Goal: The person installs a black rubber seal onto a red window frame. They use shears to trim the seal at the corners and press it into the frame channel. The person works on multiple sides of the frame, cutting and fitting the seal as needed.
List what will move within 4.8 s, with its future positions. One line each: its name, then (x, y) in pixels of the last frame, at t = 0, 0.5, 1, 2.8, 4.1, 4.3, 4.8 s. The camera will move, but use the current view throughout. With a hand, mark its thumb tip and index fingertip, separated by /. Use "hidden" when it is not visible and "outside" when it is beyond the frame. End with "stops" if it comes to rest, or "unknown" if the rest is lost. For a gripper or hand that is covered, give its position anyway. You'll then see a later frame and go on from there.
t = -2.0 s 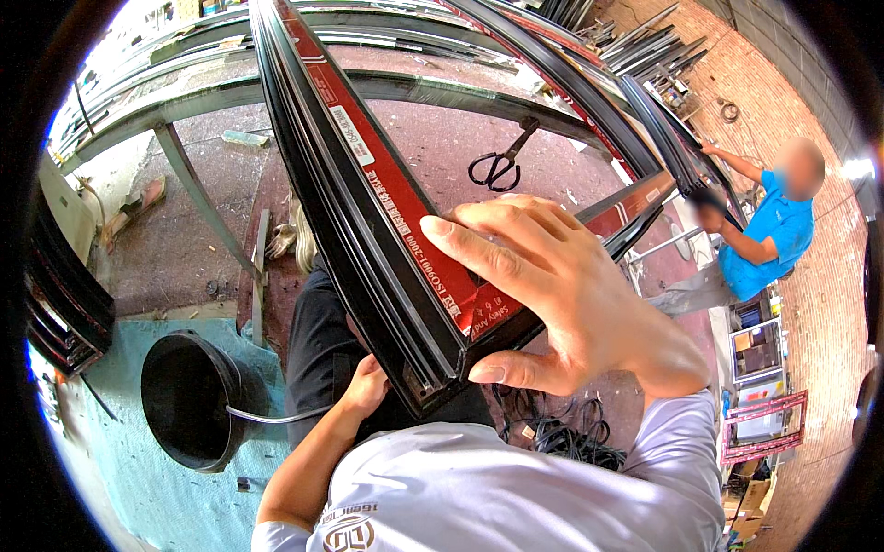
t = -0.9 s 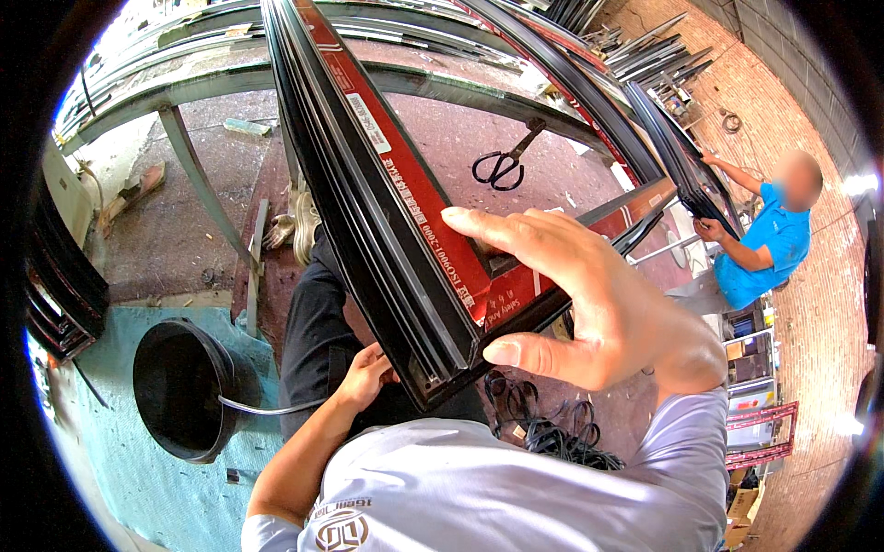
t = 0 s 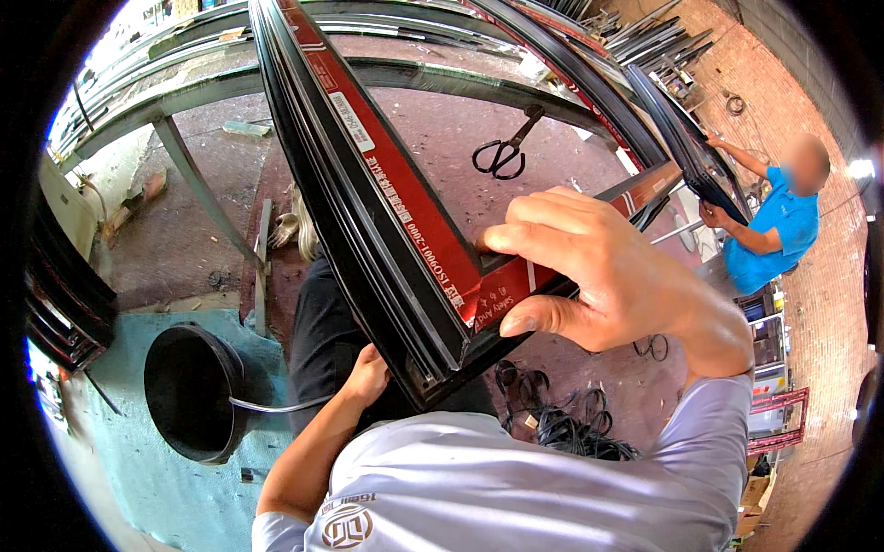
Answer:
red and black window frame: (421, 255) (401, 270) (390, 284) (463, 281) (480, 246) (481, 245) (486, 240)
left hand: (397, 349)/(405, 342) (416, 332)/(426, 327) (416, 326)/(427, 322) (378, 337)/(391, 335) (377, 334)/(389, 336) (375, 333)/(389, 336) (382, 333)/(393, 334)
right hand: (505, 341)/(499, 246) (495, 350)/(501, 251) (511, 337)/(512, 239) (590, 267)/(575, 203) (621, 239)/(606, 185) (623, 237)/(604, 183) (631, 227)/(614, 174)

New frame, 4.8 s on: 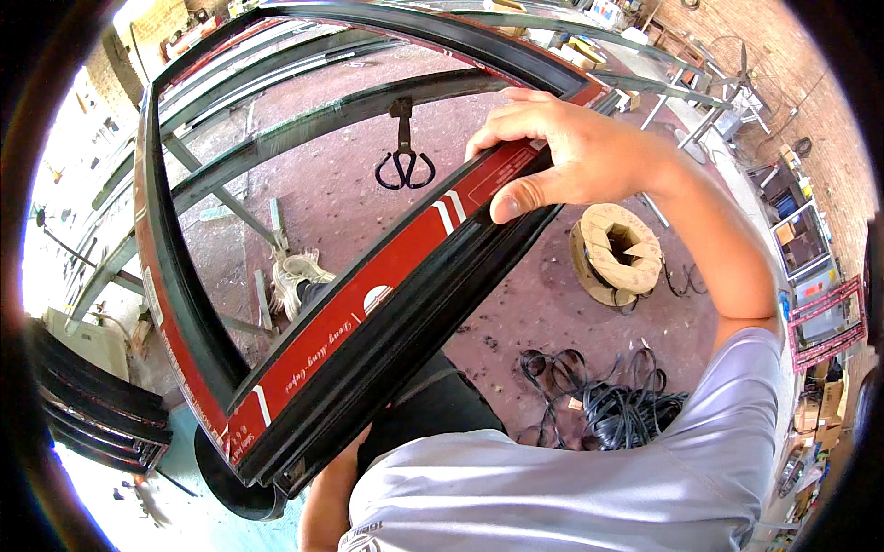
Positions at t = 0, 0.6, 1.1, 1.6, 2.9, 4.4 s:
red and black window frame: (394, 276) (393, 265) (340, 333) (344, 233) (382, 148) (295, 165)
black rubber seal strip: (266, 475) (266, 475) (266, 475) (266, 475) (266, 475) (366, 385)
left hand: (360, 380)/(374, 377) (358, 381)/(370, 380) (228, 395)/(233, 397) (192, 212)/(193, 171) (282, 188)/(228, 170) (331, 424)/(318, 414)
right hand: (497, 228)/(477, 149) (542, 101)/(505, 104) (332, 395)/(336, 300) (552, 240)/(545, 216) (585, 111)/(595, 80) (441, 373)/(421, 338)

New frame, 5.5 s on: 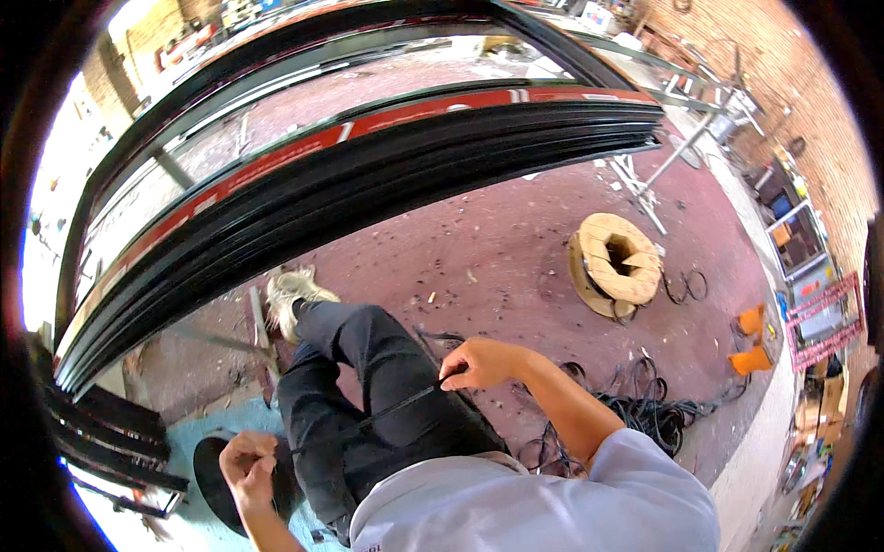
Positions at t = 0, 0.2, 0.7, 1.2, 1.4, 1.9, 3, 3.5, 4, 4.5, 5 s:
black-handled shears: hidden hidden (390, 204) (424, 237) (441, 347) (437, 422) (431, 431) (429, 436) (434, 440) (449, 440) (453, 378)
black rubber seal strip: (394, 407) (359, 421) (360, 399) (368, 405) (362, 413) (371, 409) (370, 416) (372, 419) (374, 419) (380, 418) (368, 409)
left hand: (269, 460)/(261, 453) (285, 436)/(291, 430) (356, 412)/(368, 404) (368, 413)/(377, 411) (368, 412)/(374, 412) (383, 409)/(387, 409) (381, 420)/(386, 422) (387, 422)/(392, 425) (389, 424)/(394, 430) (398, 424)/(399, 428) (377, 411)/(388, 410)
right hand: (446, 387)/(444, 380) (415, 332)/(411, 313) (381, 192)/(399, 169) (401, 248)/(421, 249) (441, 355)/(454, 358) (467, 442)/(486, 431) (463, 454)/(484, 443) (463, 456)/(488, 447) (466, 461)/(490, 452) (463, 464)/(494, 454) (458, 385)/(483, 396)

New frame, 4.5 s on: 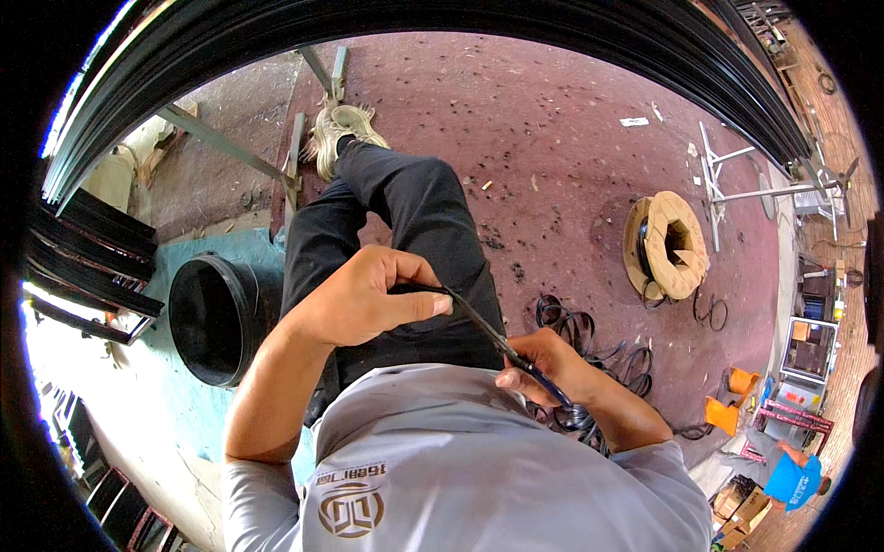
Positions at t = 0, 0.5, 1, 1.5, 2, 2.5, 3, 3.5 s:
black-handled shears: (508, 352) (529, 276) (500, 103) (561, 6) (560, 66) stops
black rubber seal strip: (417, 288) (411, 273) (401, 292) (406, 274) (421, 264) (416, 234) (600, 287) (654, 158)
left hand: (446, 306)/(440, 310) (433, 279)/(440, 284) (405, 298)/(407, 316) (411, 282)/(411, 303) (396, 252)/(409, 255) unknown
right hand: (491, 381)/(522, 381) (516, 287)/(527, 310) (484, 109)/(502, 107) (502, 79)/(512, 68) (459, 161)/(459, 148) (561, 265)/(563, 261) (611, 239)/(607, 228) (569, 269)/(573, 250)

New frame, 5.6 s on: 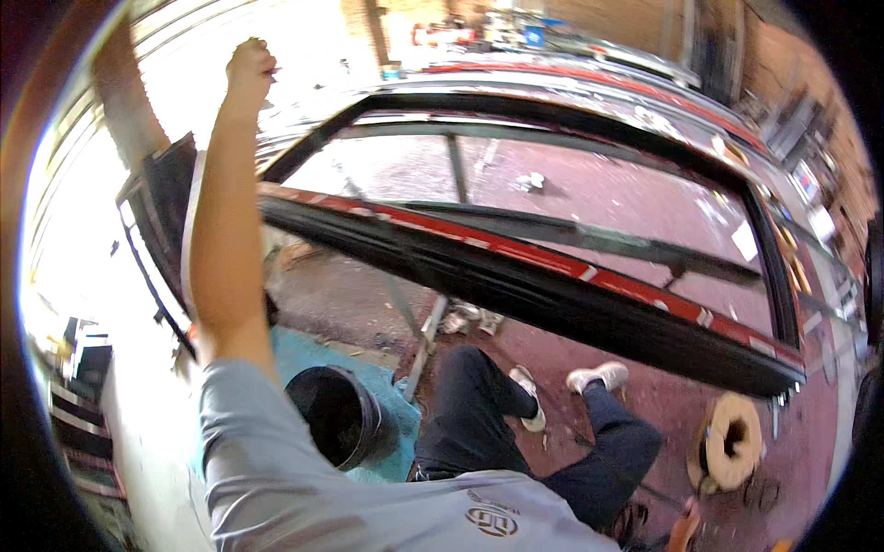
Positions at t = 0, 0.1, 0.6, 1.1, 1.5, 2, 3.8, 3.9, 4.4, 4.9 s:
red and black window frame: (511, 269) (511, 269) (511, 269) (511, 269) (511, 269) (511, 269) (511, 269) (511, 269) (737, 334) (758, 344)
black rubber seal strip: (608, 455) (571, 440) (546, 316) (666, 391) (656, 383) (658, 388) (729, 397) (732, 401) (729, 412) (730, 413)
left hand: (268, 55)/(271, 61) (262, 33)/(269, 40) (697, 263)/(687, 257) (778, 355)/(772, 342) (771, 347)/(770, 336) (774, 350)/(772, 329) (767, 351)/(767, 348) (765, 351)/(768, 349) (778, 358)/(775, 355) (773, 358)/(774, 356)
right hand: (699, 499)/(696, 505) (695, 477)/(692, 471) (558, 436)/(562, 431) (542, 452)/(546, 443) (543, 450)/(545, 439) (542, 446)/(546, 438) (771, 395)/(768, 382) (777, 386)/(776, 373) (769, 381)/(770, 370) (768, 382)/(771, 372)

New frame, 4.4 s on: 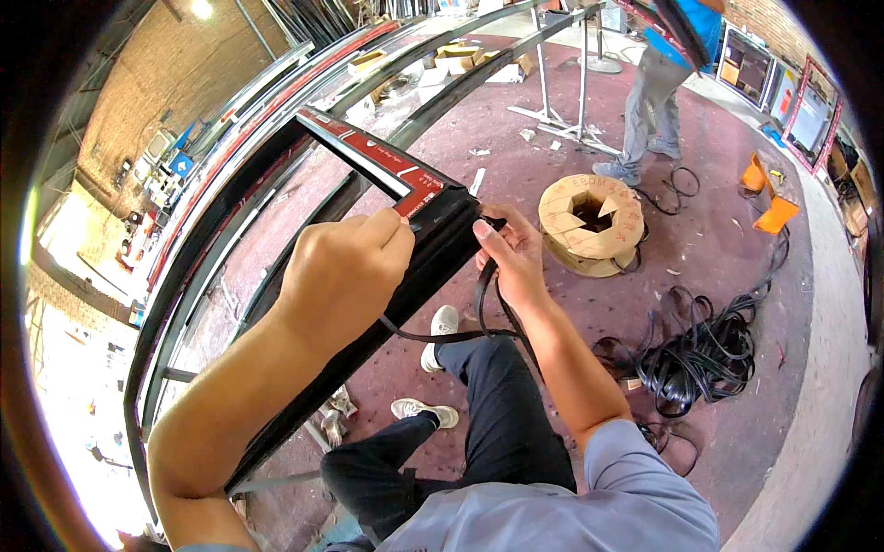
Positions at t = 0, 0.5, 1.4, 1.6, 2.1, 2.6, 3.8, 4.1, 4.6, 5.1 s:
red and black window frame: (421, 221) (430, 211) (253, 403) (253, 403) (253, 403) (253, 403) (254, 402) (252, 405) stops
black rubber seal strip: (442, 337) (445, 336) (432, 353) (391, 380) (242, 498) (225, 402) (231, 428) stops
left hand: (403, 238)/(391, 246) (401, 245)/(395, 246) (340, 329)/(341, 241) (290, 372)/(266, 289) (208, 461)/(213, 418) (168, 450)/(167, 438) (206, 458)/(200, 460) stops
right hand: (478, 225)/(474, 208) (476, 229)/(475, 210) (476, 411)/(467, 374) (524, 385)/(528, 351) (484, 404)/(483, 384) (400, 475)/(400, 461) (322, 342)/(330, 279) (317, 343)/(330, 280) (332, 348)/(343, 281) (340, 336)/(359, 265)

